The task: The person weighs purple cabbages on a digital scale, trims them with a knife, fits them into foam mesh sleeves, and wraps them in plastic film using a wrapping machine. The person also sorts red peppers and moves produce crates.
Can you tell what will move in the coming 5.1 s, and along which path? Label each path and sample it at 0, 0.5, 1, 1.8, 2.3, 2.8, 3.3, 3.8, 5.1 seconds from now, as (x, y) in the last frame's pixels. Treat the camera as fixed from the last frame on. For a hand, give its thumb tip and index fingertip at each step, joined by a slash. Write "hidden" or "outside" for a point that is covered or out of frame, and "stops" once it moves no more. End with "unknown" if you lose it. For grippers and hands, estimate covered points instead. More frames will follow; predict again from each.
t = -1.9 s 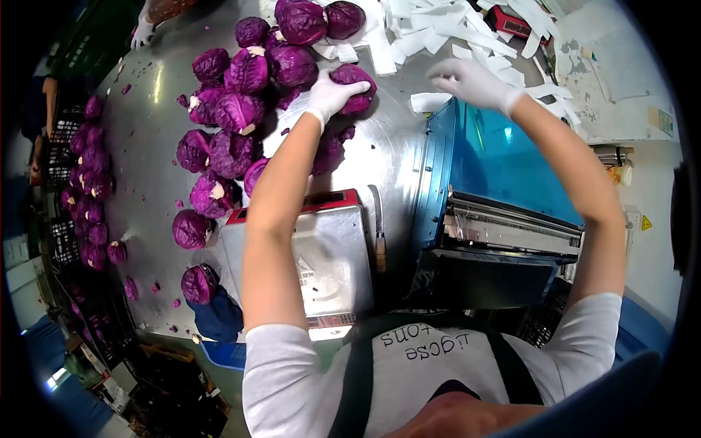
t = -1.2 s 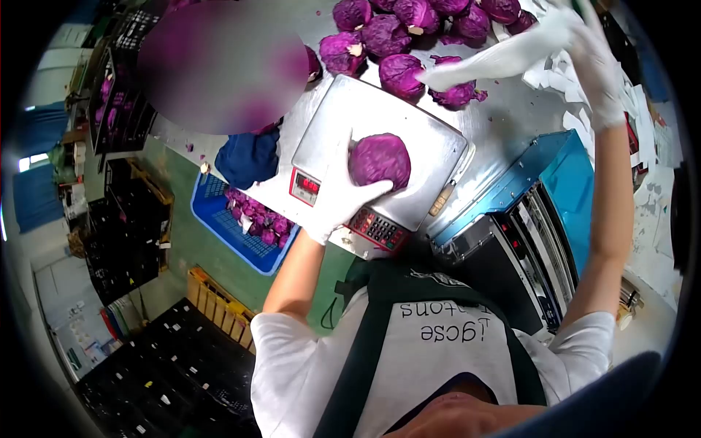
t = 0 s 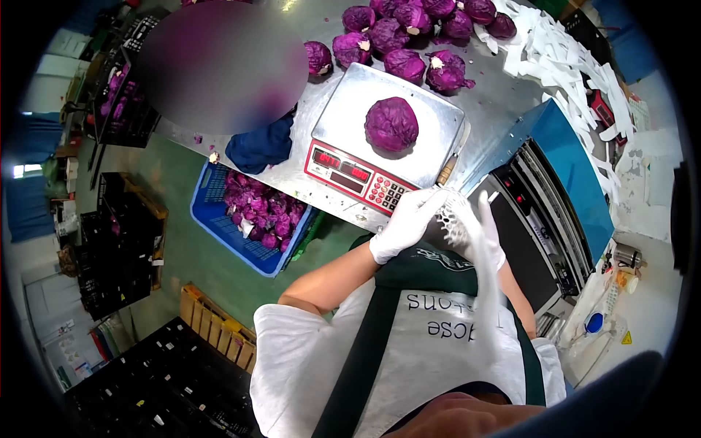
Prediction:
purple cabbage: (391, 125) (391, 125) (408, 121) (493, 95) (481, 96) stops
purple cabbage: (412, 18) (412, 18) (412, 18) (416, 22) (394, 31) (379, 121) (426, 40) stops
white foam mesh sleeve: (480, 263) (418, 232) (380, 172) (473, 64) (508, 108) (510, 198) (514, 233) (478, 275) (490, 215)
left hand: (445, 198)/(457, 203) (298, 82)/(283, 72) (403, 103)/(400, 93) (427, 30)/outside (410, 27)/(387, 4) (402, 137)/(366, 93) (394, 161)/(378, 121) (413, 167)/(405, 132) (493, 24)/outside
right hand: (475, 196)/(449, 194) (443, 172)/(444, 160) (407, 128)/(424, 107) (502, 92)/(484, 95) (472, 124)/(481, 110) (449, 171)/(444, 155) (459, 198)/(452, 180) (465, 191)/(446, 183) (440, 162)/(426, 156)

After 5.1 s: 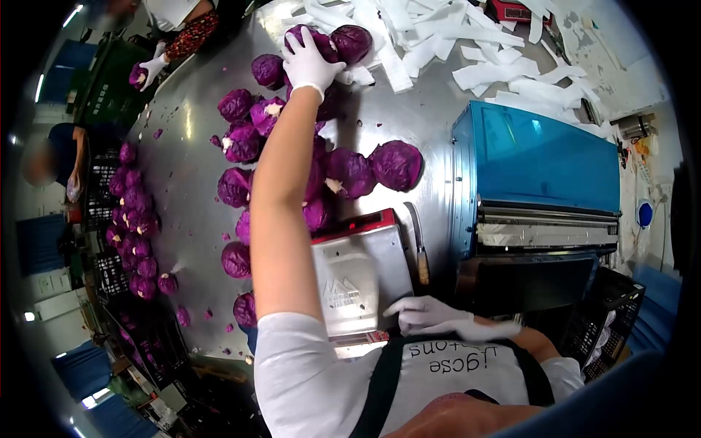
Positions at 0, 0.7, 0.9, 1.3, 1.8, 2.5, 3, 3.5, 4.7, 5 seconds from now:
purple cabbage: (312, 46) (318, 288) (333, 313) (339, 318) (341, 311) (341, 311) (341, 311) (350, 304) (605, 272) (603, 199)
white foam mesh sleeve: (476, 330) (478, 386) (483, 403) (490, 414) (496, 407) (489, 370) (449, 366) (346, 301) (600, 275) (596, 200)
left hand: (338, 66)/(301, 32) (347, 312)/(284, 275) (360, 334)/(302, 316) (361, 335)/(338, 327) (397, 352)/(386, 342) (425, 368)/(432, 364) (428, 366)/(429, 359) (314, 321)/(322, 305) (599, 278)/(596, 235) (601, 192)/(575, 156)
right hand: (403, 322)/(388, 317) (420, 334)/(403, 328) (423, 355)/(406, 349) (437, 382)/(422, 376) (447, 372)/(433, 356) (454, 354)/(439, 344) (448, 337)/(435, 335) (352, 274)/(351, 253) (619, 273)/(611, 238) (617, 196)/(597, 177)

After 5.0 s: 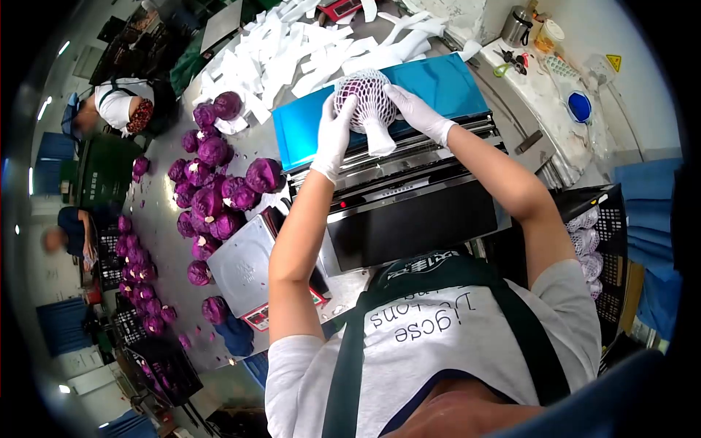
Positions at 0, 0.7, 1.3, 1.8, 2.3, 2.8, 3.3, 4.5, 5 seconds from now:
purple cabbage: (365, 102) (370, 105) (368, 110) (406, 245) (395, 259) (424, 272) (446, 305) (390, 409) (460, 390)
white foam mesh sleeve: (367, 107) (372, 109) (369, 110) (407, 245) (395, 258) (424, 272) (446, 305) (390, 409) (460, 389)
clear plastic film: hidden (390, 183) (371, 120) (403, 234) (395, 255) (415, 272) (448, 294) (395, 401) (462, 381)
left hand: (354, 99)/(337, 92) (326, 193)/(330, 189) (361, 143)/(347, 106) (381, 245)/(390, 272) (349, 277)/(359, 291) (398, 276)/(397, 285) (446, 278)/(433, 279) (406, 367)/(414, 376) (453, 367)/(472, 352)
right hand: (385, 87)/(378, 89) (452, 173)/(450, 173) (402, 121)/(382, 87) (433, 216)/(424, 226) (473, 240)/(470, 246) (440, 269)/(431, 277) (423, 276)/(416, 284) (398, 413)/(392, 380) (482, 377)/(469, 366)

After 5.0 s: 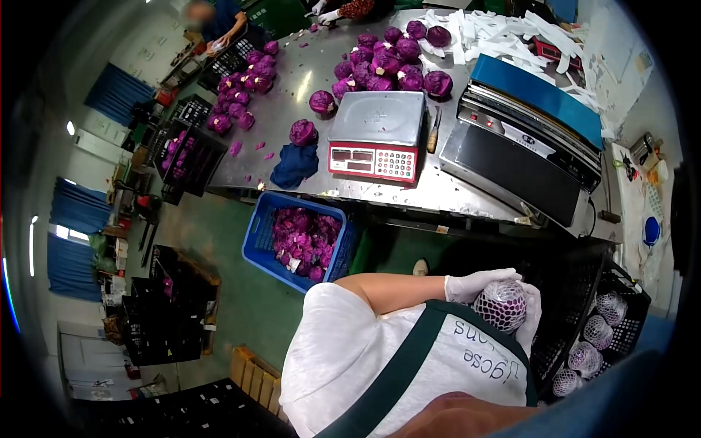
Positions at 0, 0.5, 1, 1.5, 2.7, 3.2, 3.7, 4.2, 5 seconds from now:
purple cabbage: (502, 304) (514, 319) (512, 322) (523, 420) (524, 431) outside (524, 437) stops
white foam mesh sleeve: (502, 304) (514, 319) (512, 322) (523, 420) (524, 431) outside (524, 437) stops
clear plastic film: (502, 304) (514, 319) (512, 322) (523, 420) (524, 431) outside (524, 437) stops
left hand: (513, 269)/(523, 283) (526, 288)/(534, 288) (525, 316)/(533, 298) (525, 373)/(536, 363) (521, 399)/(521, 396) (518, 406)/(518, 403) (520, 402)/(520, 399) (523, 397)/(524, 395) (526, 399)/(527, 398)
right hand: (533, 296)/(520, 287) (545, 307)/(533, 299) (542, 313)/(528, 300) (543, 427)/(545, 410) (554, 429)/(543, 425) (543, 437)/outside (540, 437)/(533, 437) outside/(531, 437) (545, 432)/(529, 432)

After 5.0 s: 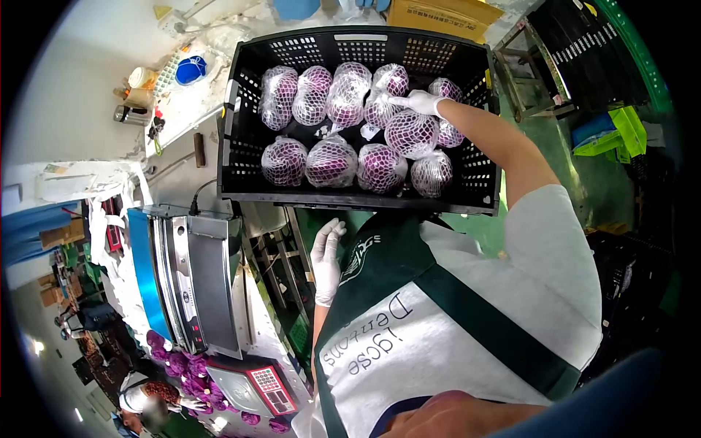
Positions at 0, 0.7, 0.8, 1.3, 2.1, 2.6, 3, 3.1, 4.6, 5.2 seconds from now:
purple cabbage: (412, 132) (409, 134) (412, 132) (415, 131) (441, 121) (431, 140) (385, 128) (371, 129) (429, 90) (424, 90)
white foam mesh sleeve: (412, 132) (409, 134) (412, 132) (415, 131) (441, 121) (431, 140) (385, 128) (371, 129) (429, 90) (424, 90)
clear plastic film: (412, 132) (409, 134) (412, 132) (415, 131) (441, 121) (431, 140) (385, 128) (371, 129) (429, 90) (424, 90)
black plastic crate: (359, 123) (359, 123) (359, 123) (362, 128) (390, 103) (412, 93) (409, 85) (400, 83) (467, 84) (456, 91)
left hand: (332, 233)/(336, 222) (315, 218)/(318, 204) (290, 200)/(293, 185) (234, 115)/(237, 117) (253, 41)/(251, 49) outside outside outside outside/(536, 1) (458, 15)/(452, 17)
right hand: (389, 100)/(406, 113) (404, 120)/(407, 97) (433, 110)/(433, 91) (488, 125)/(485, 127) (516, 130)/(508, 145) (501, 208)/(485, 216) (383, 213)/(377, 208) (369, 211)/(365, 204) (385, 103)/(383, 107) (347, 122)/(356, 125)

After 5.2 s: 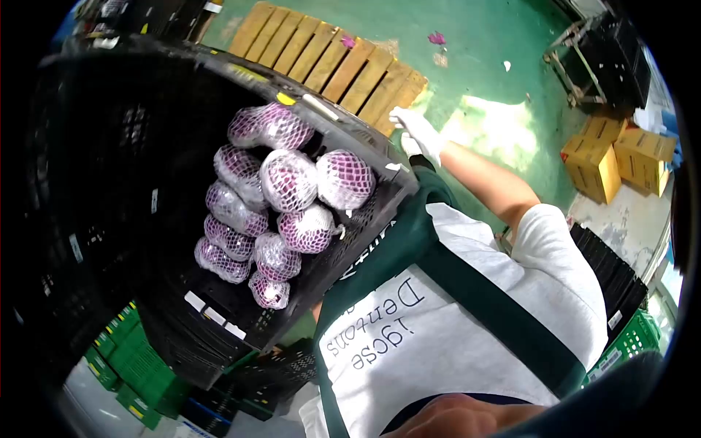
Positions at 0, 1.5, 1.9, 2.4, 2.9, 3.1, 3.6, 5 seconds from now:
left hand: (339, 317)/(346, 311) (337, 317)/(347, 314) (341, 252)/(350, 251) (409, 87)/(416, 95) outside outside unknown
right hand: (395, 110)/(388, 116) (380, 144)/(373, 139) (453, 155)/(447, 157) (528, 82)/(525, 84) (580, 25)/(574, 23) (607, 34)/(603, 31) unknown

